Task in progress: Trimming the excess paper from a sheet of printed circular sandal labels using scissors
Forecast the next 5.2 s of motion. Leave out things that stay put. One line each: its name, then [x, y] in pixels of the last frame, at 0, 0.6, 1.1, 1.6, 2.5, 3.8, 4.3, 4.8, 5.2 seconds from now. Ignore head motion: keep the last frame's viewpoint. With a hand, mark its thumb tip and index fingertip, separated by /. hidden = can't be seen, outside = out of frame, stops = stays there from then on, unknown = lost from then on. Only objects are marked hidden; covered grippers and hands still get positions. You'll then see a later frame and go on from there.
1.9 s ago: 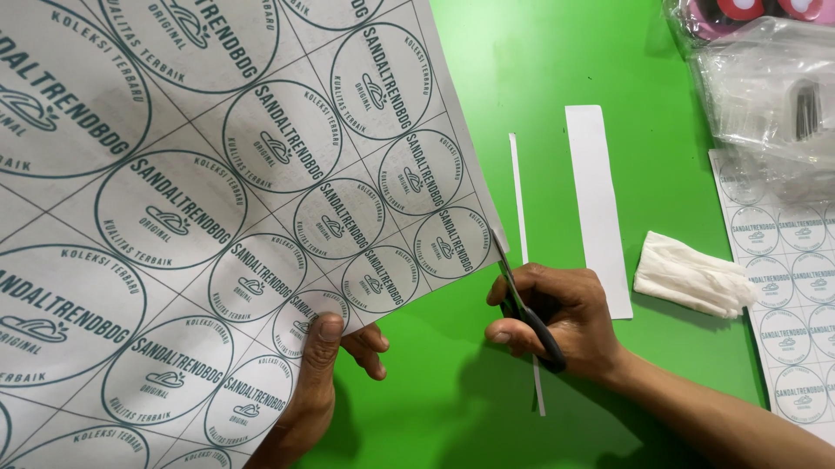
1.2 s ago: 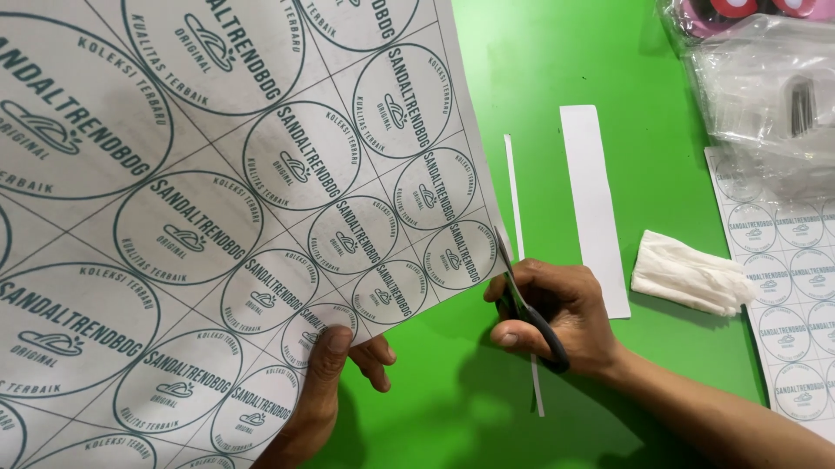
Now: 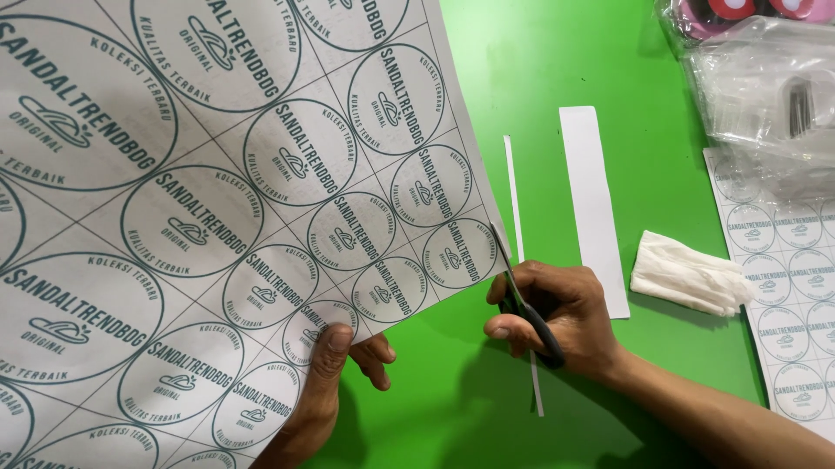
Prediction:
sheet of circular sandal labels: [228, 228] [241, 250] [238, 247] [238, 240] [252, 261] [252, 267] [271, 296] [264, 291] [255, 286]
black-handled scissors: [519, 301] [529, 295] [526, 293] [523, 287] [533, 287] [529, 282] [536, 283] [533, 284] [527, 284]
left hand: [342, 326]/[376, 312] [357, 334]/[394, 340] [351, 332]/[390, 333] [348, 326]/[390, 343] [367, 338]/[403, 322] [367, 341]/[403, 328] [384, 356]/[409, 335] [379, 354]/[405, 342] [374, 353]/[402, 344]
right hand: [489, 329]/[496, 306] [503, 323]/[504, 300] [497, 321]/[498, 296] [492, 316]/[499, 294] [505, 313]/[510, 293] [499, 310]/[508, 291] [509, 312]/[516, 292] [499, 311]/[508, 296] [496, 310]/[509, 301]

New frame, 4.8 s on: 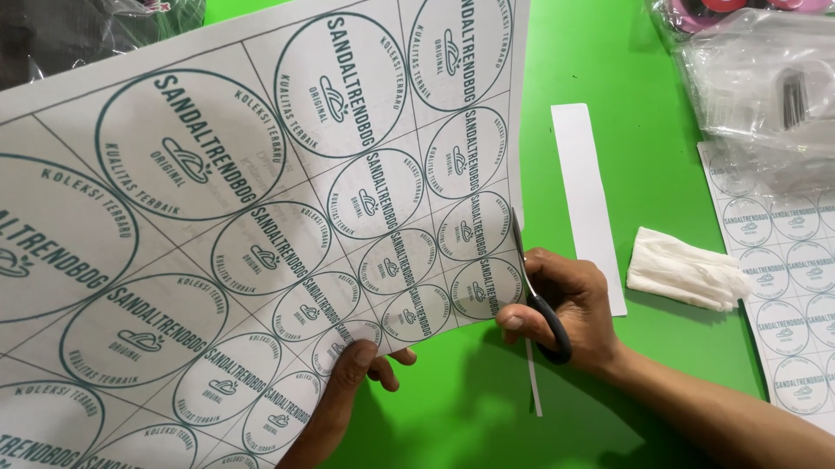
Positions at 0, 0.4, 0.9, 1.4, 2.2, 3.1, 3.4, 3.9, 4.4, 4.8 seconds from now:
sheet of circular sandal labels: [265, 261] [258, 254] [282, 245] [271, 228] [318, 253] [309, 244] [312, 248] [323, 263] [315, 256] [311, 250]
black-handled scissors: [532, 290] [527, 290] [548, 290] [536, 285] [567, 290] [559, 287] [561, 286] [569, 279] [564, 276] [560, 272]
left hand: [370, 338]/[395, 331] [367, 336]/[394, 332] [383, 333]/[414, 343] [369, 320]/[398, 323] [397, 330]/[421, 354] [390, 327]/[416, 352] [396, 329]/[419, 348] [399, 336]/[417, 347] [398, 330]/[412, 352] [399, 328]/[413, 346]
right hand: [496, 312]/[506, 299] [494, 311]/[506, 304] [512, 310]/[529, 306] [500, 306]/[517, 295] [529, 307]/[542, 297] [520, 305]/[540, 301] [522, 303]/[541, 298] [536, 296]/[538, 279] [529, 291]/[535, 280] [525, 289]/[531, 277]

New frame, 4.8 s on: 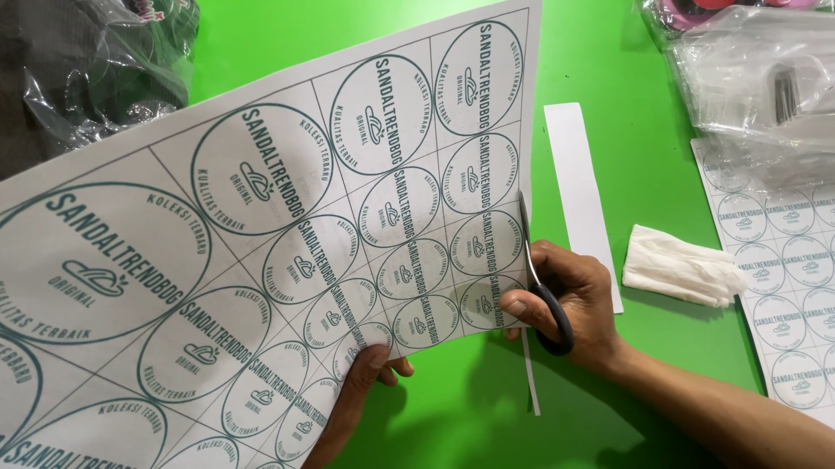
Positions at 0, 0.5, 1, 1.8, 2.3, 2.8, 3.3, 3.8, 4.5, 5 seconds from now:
sheet of circular sandal labels: [288, 274] [296, 282] [297, 281] [287, 276] [284, 272] [300, 280] [297, 271] [295, 270] [294, 271] [323, 276]
black-handled scissors: [536, 280] [538, 275] [539, 269] [534, 266] [532, 263] [542, 252] [542, 247] [539, 249] [535, 246] [553, 236]
left hand: [383, 346]/[398, 363] [383, 349]/[402, 370] [385, 351]/[405, 368] [380, 347]/[400, 370] [380, 345]/[398, 366] [388, 347]/[407, 342] [388, 346]/[405, 359] [389, 346]/[403, 355] [386, 345]/[405, 346] [403, 346]/[417, 360]
right hand: [505, 298]/[509, 287] [508, 292]/[514, 284] [511, 284]/[525, 282] [503, 282]/[525, 282] [499, 283]/[517, 278] [511, 270]/[518, 263] [512, 264]/[517, 254] [508, 263]/[524, 262] [501, 265]/[529, 267] [522, 251]/[514, 231]

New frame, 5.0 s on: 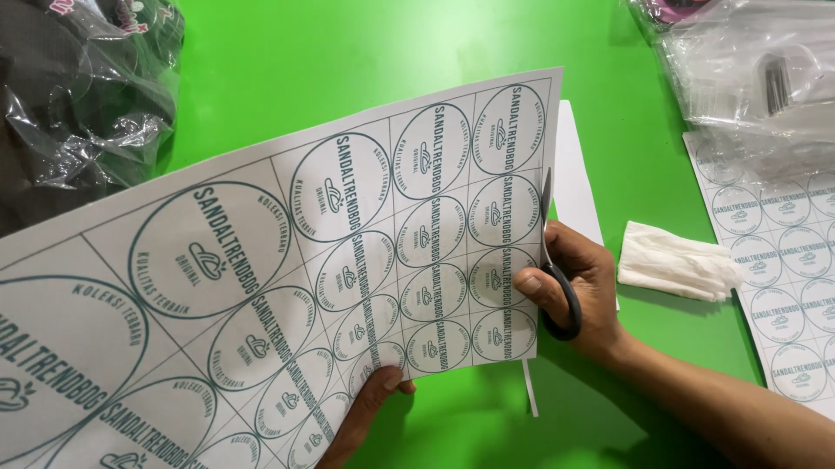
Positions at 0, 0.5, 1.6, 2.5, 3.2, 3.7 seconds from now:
sheet of circular sandal labels: [320, 296] [320, 297] [316, 291] [311, 293] [332, 296] [338, 303]
black-handled scissors: [549, 262] [549, 260] [548, 256] [545, 260] [558, 237] [560, 238]
left hand: [395, 371]/[408, 387] [398, 369]/[409, 388] [396, 369]/[406, 388] [391, 370]/[403, 390] [398, 372]/[412, 390] [403, 393]/[414, 372]
right hand: [520, 274]/[511, 256] [521, 269]/[515, 257] [517, 266]/[517, 259] [514, 268]/[518, 265] [534, 256]/[530, 246] [534, 248]/[534, 247]

